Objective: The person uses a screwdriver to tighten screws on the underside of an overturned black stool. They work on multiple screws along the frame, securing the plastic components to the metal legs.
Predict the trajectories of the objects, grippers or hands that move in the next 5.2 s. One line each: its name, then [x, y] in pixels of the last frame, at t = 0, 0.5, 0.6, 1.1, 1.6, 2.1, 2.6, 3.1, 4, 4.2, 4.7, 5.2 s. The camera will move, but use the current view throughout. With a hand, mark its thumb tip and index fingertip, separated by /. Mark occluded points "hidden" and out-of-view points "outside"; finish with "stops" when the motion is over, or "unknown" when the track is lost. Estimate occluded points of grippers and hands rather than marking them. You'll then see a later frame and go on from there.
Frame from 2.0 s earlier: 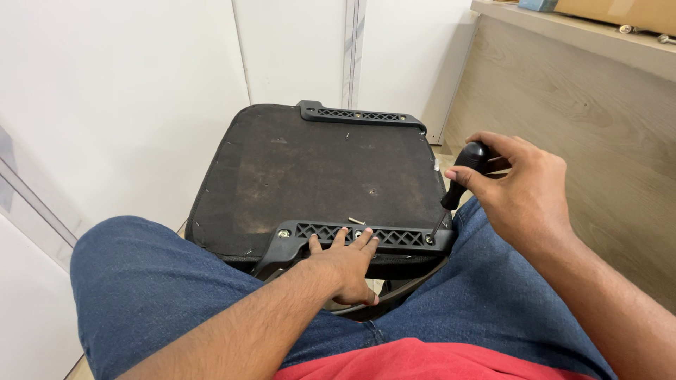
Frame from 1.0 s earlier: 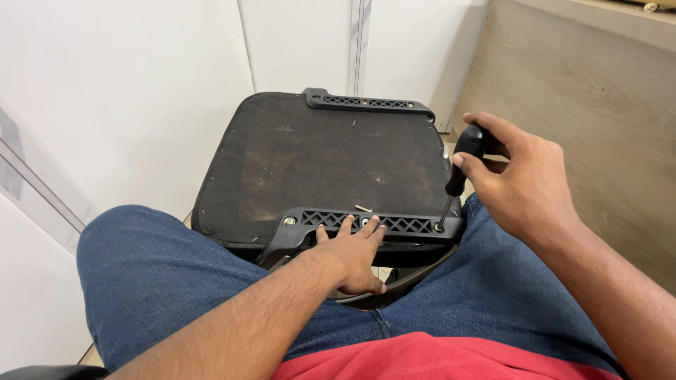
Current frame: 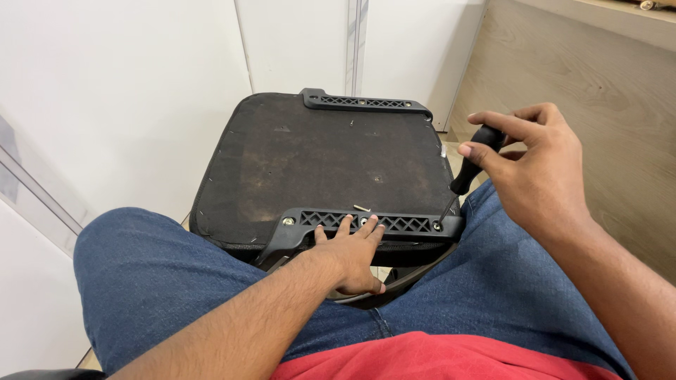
right hand: [472, 151]/[476, 126] [481, 148]/[484, 126] [488, 145]/[490, 116] [484, 149]/[485, 119] [486, 146]/[486, 115] [497, 144]/[495, 105] [498, 140]/[496, 104] [493, 139]/[491, 108] [482, 143]/[490, 121] [499, 144]/[497, 110] [489, 146]/[494, 113] [485, 147]/[483, 118]

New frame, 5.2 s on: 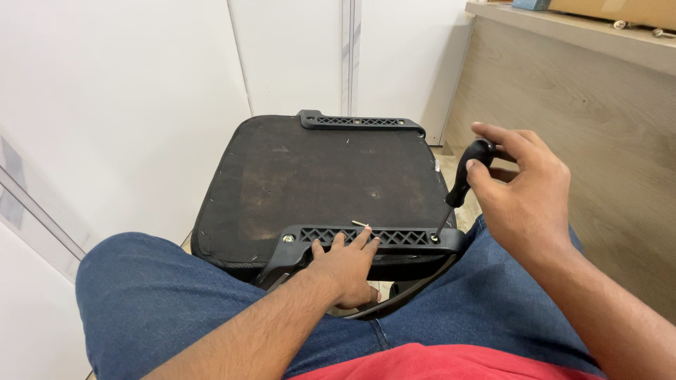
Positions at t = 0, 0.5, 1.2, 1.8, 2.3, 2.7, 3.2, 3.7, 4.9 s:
right hand: [473, 162]/[470, 135] [469, 163]/[469, 136] [484, 160]/[485, 128] [479, 160]/[477, 131] [476, 159]/[474, 133] [470, 158]/[474, 142] [475, 159]/[471, 136] [483, 155]/[480, 129] [481, 162]/[475, 131]

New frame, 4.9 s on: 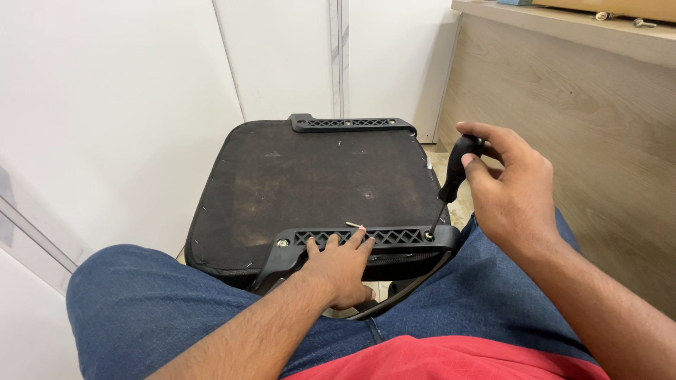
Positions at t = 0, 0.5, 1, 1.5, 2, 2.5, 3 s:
right hand: [467, 156]/[460, 126] [461, 151]/[460, 126] [453, 159]/[457, 136] [453, 156]/[460, 139] [460, 154]/[457, 134] stops

